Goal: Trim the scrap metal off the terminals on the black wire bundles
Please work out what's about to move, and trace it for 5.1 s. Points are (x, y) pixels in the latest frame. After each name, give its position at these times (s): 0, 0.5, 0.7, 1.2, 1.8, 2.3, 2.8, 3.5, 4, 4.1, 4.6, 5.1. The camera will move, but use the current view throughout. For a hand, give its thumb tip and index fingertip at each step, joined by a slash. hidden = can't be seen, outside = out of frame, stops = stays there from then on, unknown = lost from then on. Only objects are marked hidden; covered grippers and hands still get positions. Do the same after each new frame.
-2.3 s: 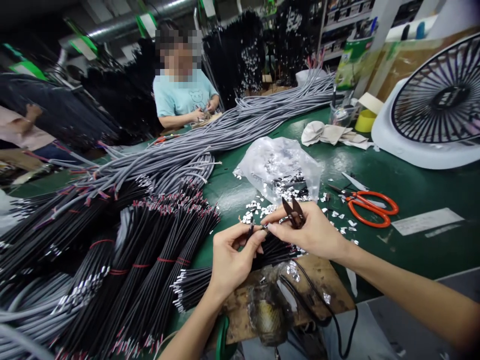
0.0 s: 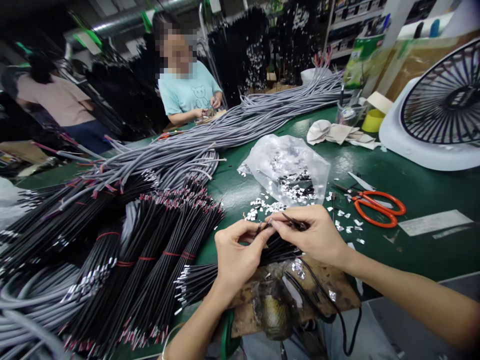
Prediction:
small dark metal snips: (295, 223) (300, 203) (300, 215) (289, 210) (293, 221) (294, 221) (302, 200) (293, 202) (299, 197) (299, 197) (295, 201) (295, 203)
bundle of black wires with terminals: (255, 256) (266, 248) (262, 251) (259, 251) (257, 251) (259, 252) (263, 245) (262, 246) (253, 242) (252, 243) (258, 243) (259, 239)
left hand: (273, 229)/(270, 232) (273, 226)/(274, 237) (273, 223)/(274, 236) (267, 222)/(263, 221) (268, 224)/(272, 228) (275, 230)/(269, 228) (276, 242)/(276, 223) (268, 263)/(263, 230) (259, 229)/(262, 226) (262, 226)/(261, 226) (277, 243)/(274, 225) (263, 230)/(262, 228)
right hand: (277, 223)/(266, 226) (284, 205)/(286, 215) (276, 218)/(269, 216) (277, 215)/(270, 195) (276, 218)/(267, 218) (279, 223)/(268, 223) (292, 200)/(285, 196) (295, 203)/(283, 200) (298, 197)/(287, 194) (297, 198)/(286, 195) (298, 203)/(283, 198) (298, 205)/(283, 200)

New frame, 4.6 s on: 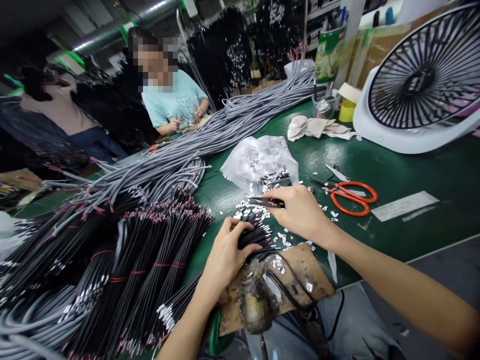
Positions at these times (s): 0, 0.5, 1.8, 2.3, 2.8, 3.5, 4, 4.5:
small dark metal snips: (269, 202) (269, 204) (262, 216) (261, 216) (265, 217) (266, 210) (261, 214) (264, 210)
bundle of black wires with terminals: (240, 245) (241, 242) (244, 236) (240, 236) (239, 239) (240, 240) (235, 235) (234, 234)
left hand: (258, 243)/(255, 226) (245, 232)/(244, 231) (243, 236)/(248, 226) (246, 233)/(248, 231) (252, 230)/(252, 231) (246, 236)/(245, 240) (244, 222)/(238, 230) (246, 224)/(246, 235)
right hand: (271, 204)/(258, 200) (271, 206)/(258, 203) (266, 221)/(252, 214) (260, 222)/(250, 215) (259, 226)/(262, 231) (263, 215)/(256, 214) (264, 218)/(251, 214) (262, 212)/(258, 210)

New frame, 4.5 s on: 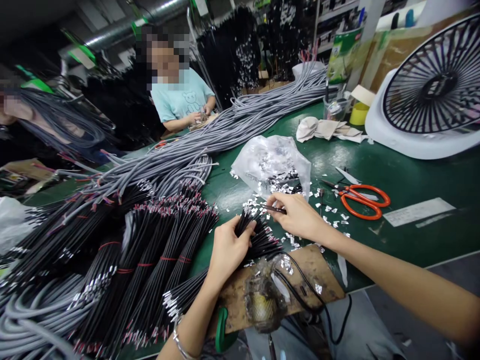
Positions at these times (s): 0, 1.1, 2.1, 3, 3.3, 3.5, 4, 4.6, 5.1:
small dark metal snips: (273, 209) (277, 212) (278, 217) (277, 218) (276, 215) (275, 219) (275, 215) (278, 219) (278, 220)
bundle of black wires with terminals: (243, 232) (255, 239) (239, 237) stops
left hand: (255, 222)/(254, 233) (261, 243)/(260, 245) (256, 232)/(255, 236) (257, 232)/(252, 234) (259, 232)/(258, 239) (261, 233)/(259, 247) (257, 227)/(254, 238) (259, 234)/(255, 233) (259, 235)/(252, 236)
right hand: (271, 211)/(266, 209) (273, 214)/(266, 213) (259, 221)/(258, 228) (260, 224)/(255, 229) (262, 225)/(259, 232) (264, 219)/(257, 225) (259, 219)/(254, 219) (260, 225)/(253, 229) (260, 229)/(254, 230)

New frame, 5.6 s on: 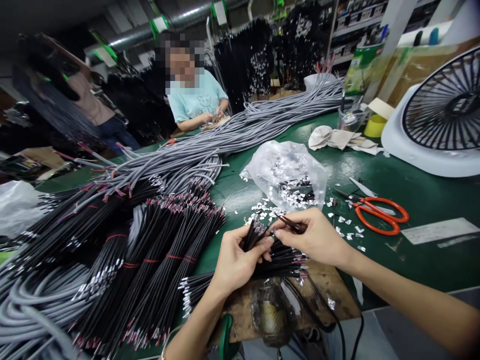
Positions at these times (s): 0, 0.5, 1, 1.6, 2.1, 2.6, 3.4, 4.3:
small dark metal snips: (291, 224) (292, 222) (297, 230) (299, 207) (299, 221) (296, 227) (291, 225) (293, 231)
left hand: (273, 238)/(271, 243) (271, 231)/(269, 237) (274, 238)/(267, 251) (275, 246)/(274, 254) (274, 235)/(272, 240) (272, 237)/(268, 242) (275, 238)/(271, 246) (264, 231)/(261, 229)
right hand: (277, 232)/(273, 239) (280, 231)/(275, 234) (273, 235)/(280, 244) (298, 212)/(286, 214) (275, 227)/(271, 229) (275, 226)/(270, 229) (280, 226)/(275, 232) (278, 231)/(266, 231)

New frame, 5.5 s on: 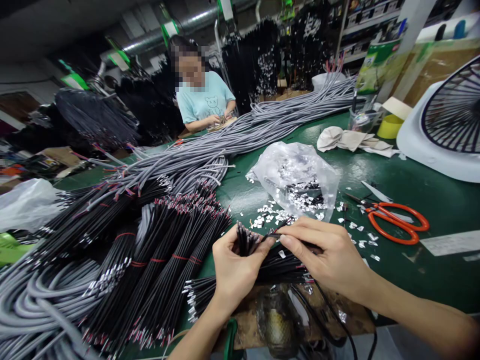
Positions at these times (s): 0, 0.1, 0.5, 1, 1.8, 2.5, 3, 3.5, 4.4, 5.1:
small dark metal snips: (301, 243) (301, 243) (308, 232) (306, 236) (303, 233) (299, 239) (301, 239) (300, 235) (298, 236) (295, 239)
bundle of black wires with terminals: (247, 245) (247, 245) (249, 244) (252, 241) (256, 236) (256, 243) (256, 244) (258, 245) (256, 238) (252, 240)
left hand: (272, 237)/(261, 248) (271, 238)/(259, 248) (276, 239)/(263, 247) (281, 245)/(279, 249) (272, 232)/(268, 238) (277, 243)/(271, 240) (277, 242)/(271, 240) (280, 245)/(273, 247) (277, 237)/(275, 238) (274, 237)/(267, 239)
right hand: (285, 238)/(273, 237) (285, 239)/(273, 240) (288, 231)/(281, 229) (281, 243)/(288, 251) (289, 230)/(280, 226) (284, 240)/(274, 237) (284, 240)/(274, 239) (284, 238)/(279, 244) (285, 235)/(275, 230) (280, 235)/(268, 227)

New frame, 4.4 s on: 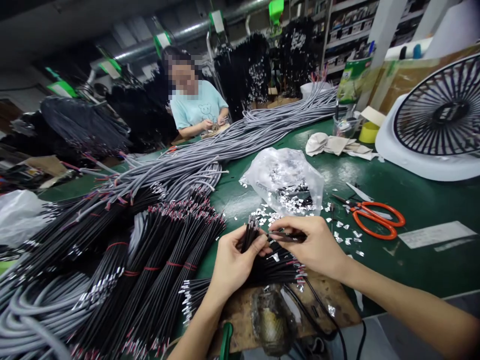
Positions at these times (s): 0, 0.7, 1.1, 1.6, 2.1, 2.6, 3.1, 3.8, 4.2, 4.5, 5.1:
small dark metal snips: (288, 236) (285, 239) (285, 239) (291, 235) (290, 236) (293, 235) (299, 218) (290, 235) (290, 236) (291, 237) (298, 221)
left hand: (268, 238)/(267, 239) (265, 238)/(260, 241) (267, 240)/(259, 243) (266, 239)/(265, 252) (275, 248)/(265, 247) (273, 247)/(261, 251) (271, 243)/(273, 248) (266, 240)/(265, 243) (266, 239)/(261, 250) (276, 248)/(268, 252) (269, 241)/(272, 246)
right hand: (276, 236)/(267, 232) (271, 236)/(260, 229) (271, 235)/(259, 230) (275, 233)/(264, 228) (276, 239)/(270, 244) (277, 239)/(270, 244) (285, 217)/(279, 218) (273, 234)/(264, 228) (273, 235)/(264, 231) (271, 241)/(266, 234) (288, 223)/(275, 214)

